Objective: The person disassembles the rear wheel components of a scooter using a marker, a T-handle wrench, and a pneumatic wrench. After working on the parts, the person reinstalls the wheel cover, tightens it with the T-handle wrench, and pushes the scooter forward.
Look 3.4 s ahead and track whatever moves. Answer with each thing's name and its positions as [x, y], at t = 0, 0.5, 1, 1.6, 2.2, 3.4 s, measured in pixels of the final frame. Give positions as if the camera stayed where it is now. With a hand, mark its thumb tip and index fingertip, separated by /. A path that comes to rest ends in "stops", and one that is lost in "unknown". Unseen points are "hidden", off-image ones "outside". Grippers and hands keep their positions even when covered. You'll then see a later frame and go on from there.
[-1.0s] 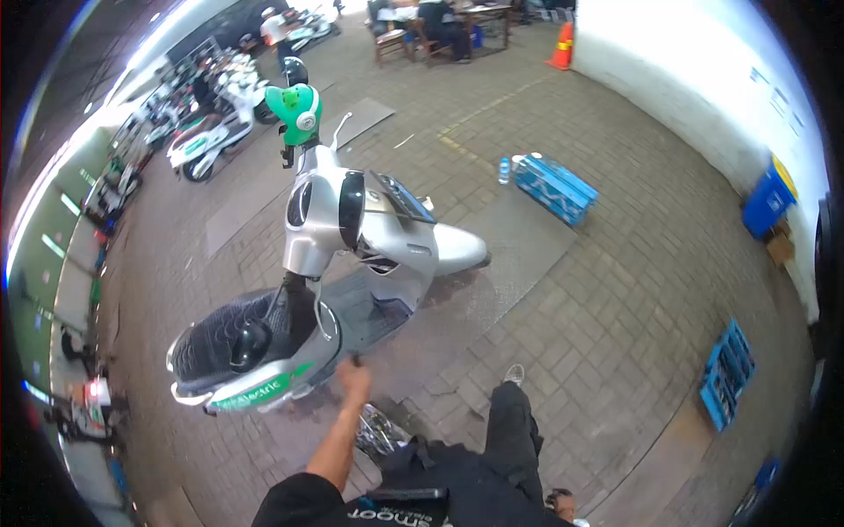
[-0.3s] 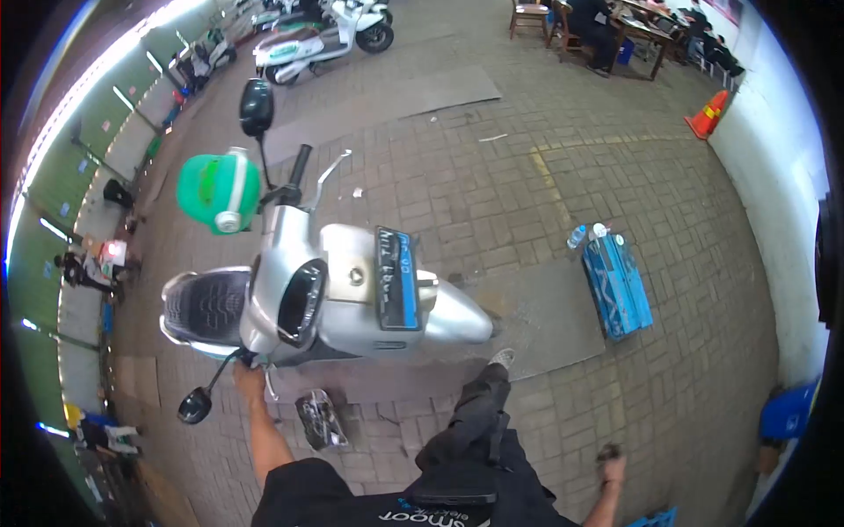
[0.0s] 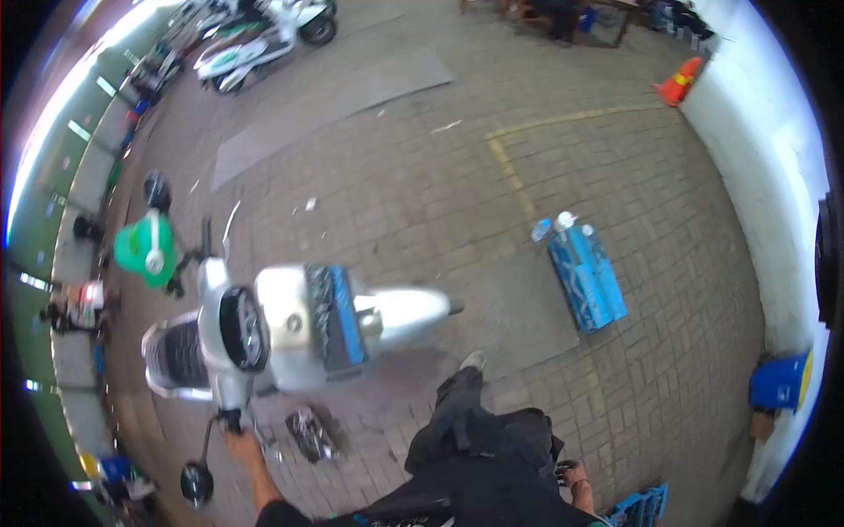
small dark metal tool: [566, 470] [621, 365] hidden hidden hidden [656, 377]
left hand: [241, 431]/[230, 426] [283, 387]/[261, 381] [425, 294]/[402, 282] [500, 256]/[487, 252] [528, 255]/[525, 259] [548, 252]/[542, 252]
right hand: [561, 470]/[558, 464] [616, 365]/[613, 359] [654, 406]/[643, 406] [662, 355]/[651, 360] [659, 343]/[647, 352] [654, 371]/[652, 374]

